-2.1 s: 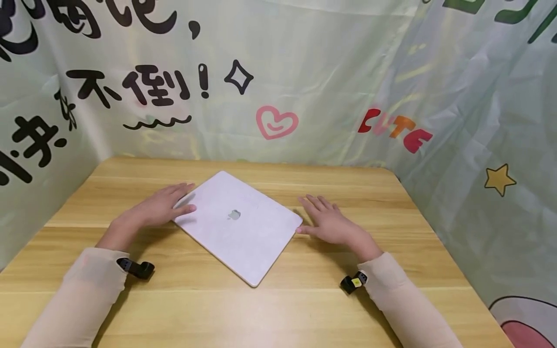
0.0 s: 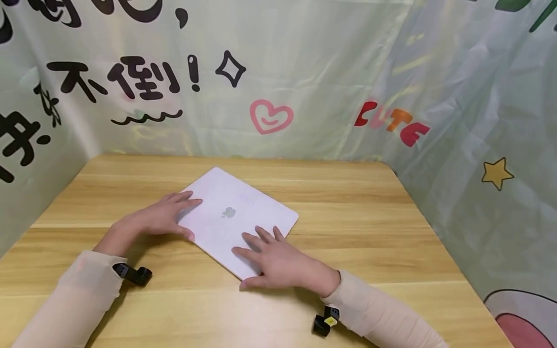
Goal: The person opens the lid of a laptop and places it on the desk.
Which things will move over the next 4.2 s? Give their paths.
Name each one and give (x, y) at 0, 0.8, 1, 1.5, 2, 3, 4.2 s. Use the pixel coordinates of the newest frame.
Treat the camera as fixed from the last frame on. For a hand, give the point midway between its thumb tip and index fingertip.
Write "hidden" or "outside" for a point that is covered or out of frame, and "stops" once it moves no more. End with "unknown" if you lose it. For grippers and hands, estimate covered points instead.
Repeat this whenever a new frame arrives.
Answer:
silver laptop: (233, 219) (240, 219) (243, 218) (249, 217) (255, 216) stops
left hand: (201, 219) (204, 227) (206, 228) (210, 229) (217, 235) (215, 242) unknown
right hand: (239, 269) (261, 264) (269, 262) (286, 256) (301, 247) (269, 246) (260, 248)

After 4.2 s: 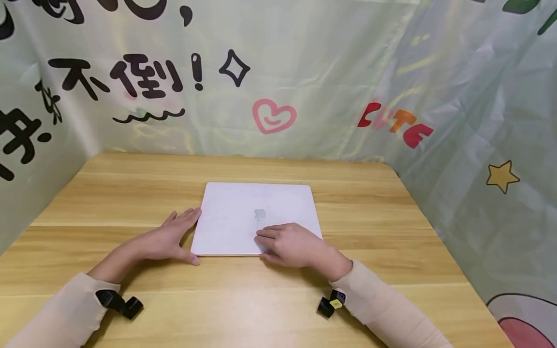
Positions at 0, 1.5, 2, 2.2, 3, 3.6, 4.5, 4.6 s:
silver laptop: (259, 217) (258, 215) (259, 214) (259, 213) (259, 211) (258, 204) (260, 195) (260, 194)
right hand: (263, 249) (270, 233) (271, 221) (271, 217) (273, 191) (272, 166) (273, 139) (273, 136)

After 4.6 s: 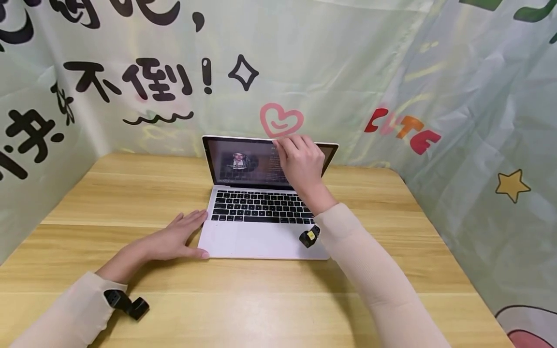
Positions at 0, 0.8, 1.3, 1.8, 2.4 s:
right hand: (281, 139) (281, 127) (279, 120) (277, 123) (277, 127)

